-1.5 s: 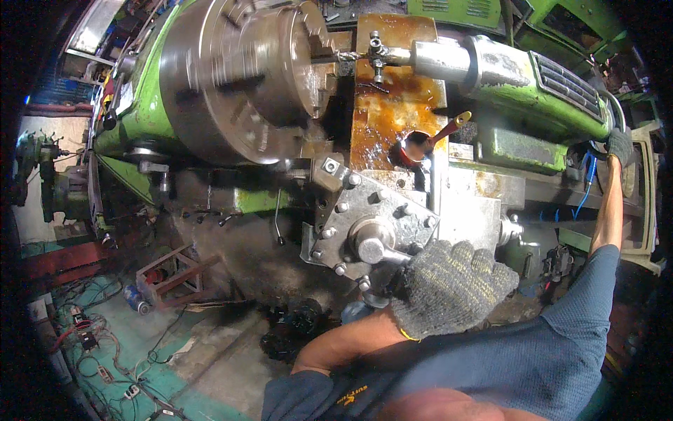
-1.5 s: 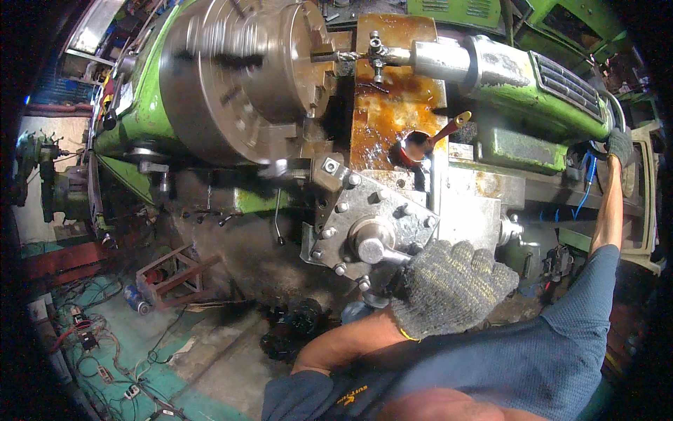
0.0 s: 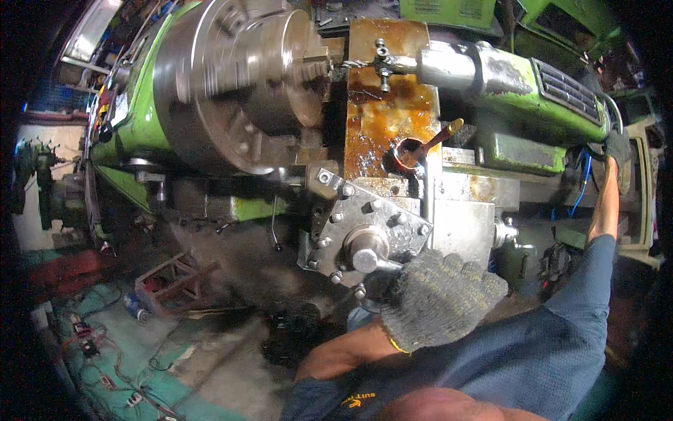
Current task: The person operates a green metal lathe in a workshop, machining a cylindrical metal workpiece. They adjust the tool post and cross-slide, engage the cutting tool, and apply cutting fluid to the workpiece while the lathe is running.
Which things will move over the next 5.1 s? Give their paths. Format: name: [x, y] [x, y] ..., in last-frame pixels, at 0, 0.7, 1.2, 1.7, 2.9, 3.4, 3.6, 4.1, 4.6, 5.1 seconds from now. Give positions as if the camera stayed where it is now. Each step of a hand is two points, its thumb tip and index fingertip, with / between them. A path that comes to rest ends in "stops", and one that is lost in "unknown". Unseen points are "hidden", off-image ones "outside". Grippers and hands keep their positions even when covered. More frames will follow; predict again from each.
green lathe tailstock: [528, 95] [559, 109] stops
blue air blow gun: [585, 160] [585, 160] [597, 168] [623, 237] [464, 94] [456, 86] [440, 81] [402, 68] [395, 72] [386, 75]
left hand: [481, 294]/[480, 289] [461, 255]/[447, 256] [442, 240]/[436, 258] [455, 220]/[428, 234] [449, 216]/[426, 227] [455, 217]/[429, 231] [451, 220]/[429, 232] [448, 225]/[437, 225] [446, 224]/[426, 231] [435, 227]/[416, 237]
right hand: [616, 126]/[618, 135] [598, 150]/[604, 144] [575, 163]/[573, 161] [583, 206]/[578, 188] [460, 107]/[443, 69] [447, 110]/[442, 74] [436, 101]/[431, 74] [402, 94]/[408, 88] [391, 99]/[401, 102] [387, 104]/[400, 105]

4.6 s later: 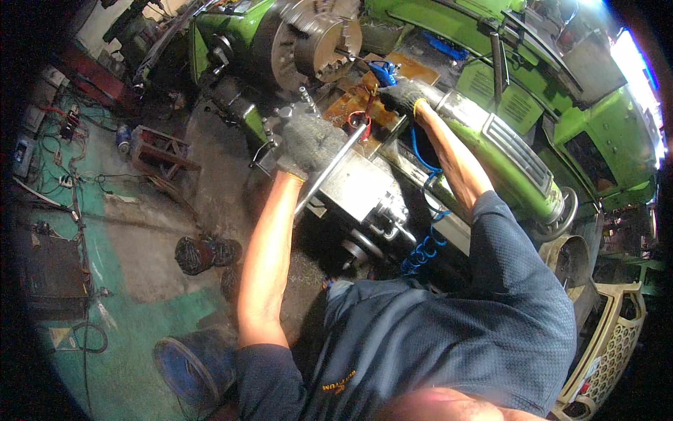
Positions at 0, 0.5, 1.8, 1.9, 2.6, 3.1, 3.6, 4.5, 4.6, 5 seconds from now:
blue air blow gun: [384, 74] [379, 73] [510, 303] [533, 274] [534, 254] stops
round steel lathe chuck: [311, 45] [311, 45] [311, 45] [311, 45] [311, 45] [311, 45] [311, 45] [311, 45] [311, 45] [327, 41]
thin bent lever with black knob: [258, 156] [258, 156] hidden hidden hidden [268, 158] [267, 144] [261, 142] stops
chrome gear lever with black grip: hidden hidden hidden hidden hidden outside outside outside outside [223, 10]
left hand: [343, 136]/[333, 139] [339, 139]/[326, 141] [346, 144]/[330, 147] [332, 139]/[325, 143] [300, 155]/[299, 138] [261, 170]/[259, 165] [261, 156]/[260, 158] [234, 70]/[235, 63] [230, 33]/[230, 24] [222, 12]/[226, 4]
right hand: [376, 91]/[383, 99] [374, 94]/[382, 101] [497, 298]/[496, 302] [518, 271]/[518, 277] [522, 265]/[532, 269] [403, 235]/[423, 225] [363, 200]/[382, 195] [415, 160]/[433, 151] [412, 117]/[435, 110] outside

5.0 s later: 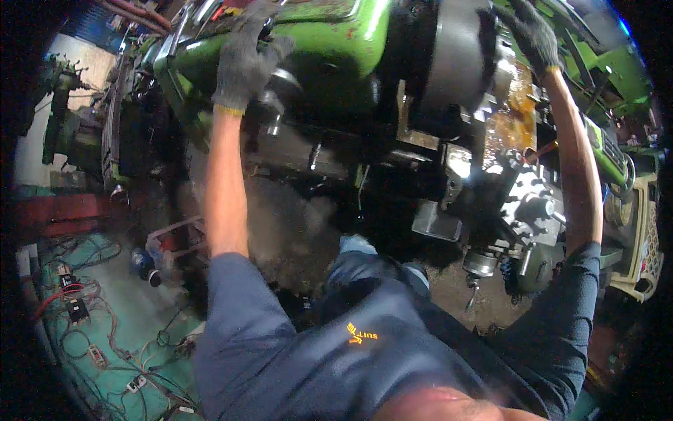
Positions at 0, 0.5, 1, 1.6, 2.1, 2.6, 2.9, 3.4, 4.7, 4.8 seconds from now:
T-handle chuck key: [314, 158] [301, 141] [324, 139] [496, 18] [501, 25] [509, 19] [509, 14] [514, 15] hidden hidden
long steel pipe: [529, 237] [529, 237] [529, 237] [529, 237] [524, 207] [542, 288] [559, 170] [583, 148] hidden hidden
round steel lathe chuck: [461, 63] [469, 66] [453, 42] [473, 69] stops
chrome gear lever with black grip: [263, 26] outside stops
left hand: [278, 28]/[276, 11] [308, 144]/[309, 133] [321, 151]/[309, 149] [486, 19]/[498, 15] [491, 42]/[512, 33] [518, 25]/[515, 16] [516, 20]/[516, 15] [526, 24]/[523, 20] outside outside
right hand: [497, 8]/[506, 0] outside/[479, 1] [448, 57]/[465, 40] [529, 201]/[549, 186] [513, 239]/[517, 244] [522, 306]/[515, 309] [547, 226]/[544, 233] [582, 199]/[588, 206] [618, 129]/[618, 133] [612, 124]/[613, 127]

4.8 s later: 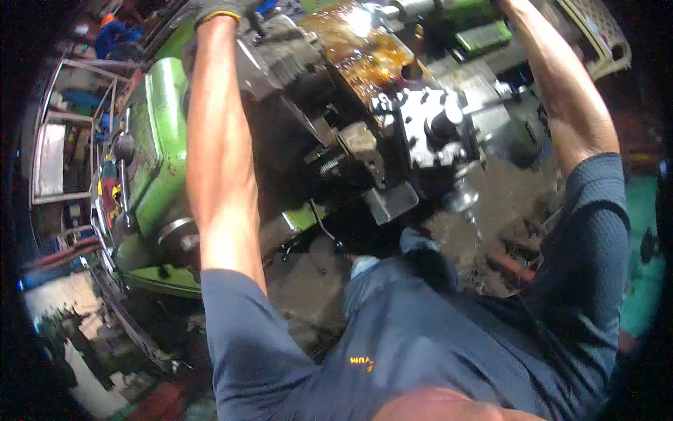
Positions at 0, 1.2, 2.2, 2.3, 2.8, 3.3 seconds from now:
T-handle chuck key: hidden [239, 2] [237, 0] outside outside outside
left hand: outside [252, 8]/[238, 5] outside outside outside outside
right hand: outside [487, 148]/[492, 145] [347, 45]/[345, 45] [350, 53]/[346, 48] [337, 60]/[332, 50] [330, 51]/[331, 43]

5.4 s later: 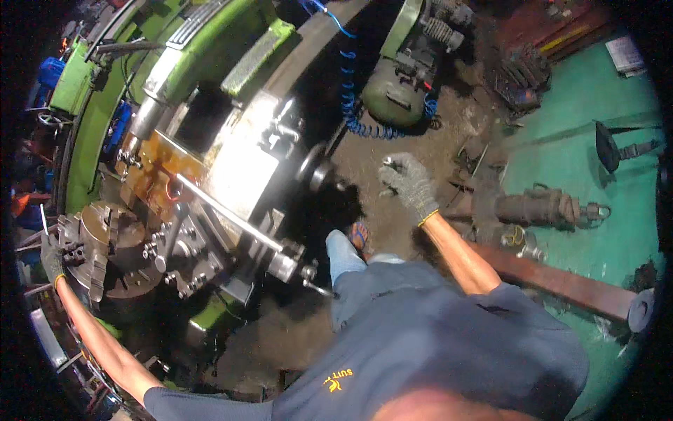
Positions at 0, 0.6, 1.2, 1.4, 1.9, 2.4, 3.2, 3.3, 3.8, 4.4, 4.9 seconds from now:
T-handle chuck key: [47, 237] [57, 240] [57, 240] [58, 240] [57, 253] [54, 237] [49, 217] stops
small cylindrical metal workpiece: [389, 162] outside outside outside outside [227, 22] [275, 178] [269, 178] [283, 160] [273, 169] [283, 176]
left hand: [49, 233]/[43, 228] [57, 246]/[49, 240] [64, 239]/[56, 240] [63, 248]/[56, 246] [60, 249]/[51, 248] [58, 238]/[53, 237] [49, 218]/[46, 212] stops
right hand: [382, 171]/[387, 167] outside outside outside [213, 3]/outside [220, 38]/[211, 21] [269, 197]/[264, 158] [263, 198]/[260, 166] [295, 146]/[275, 154] [284, 156]/[263, 164] [300, 165]/[285, 169]

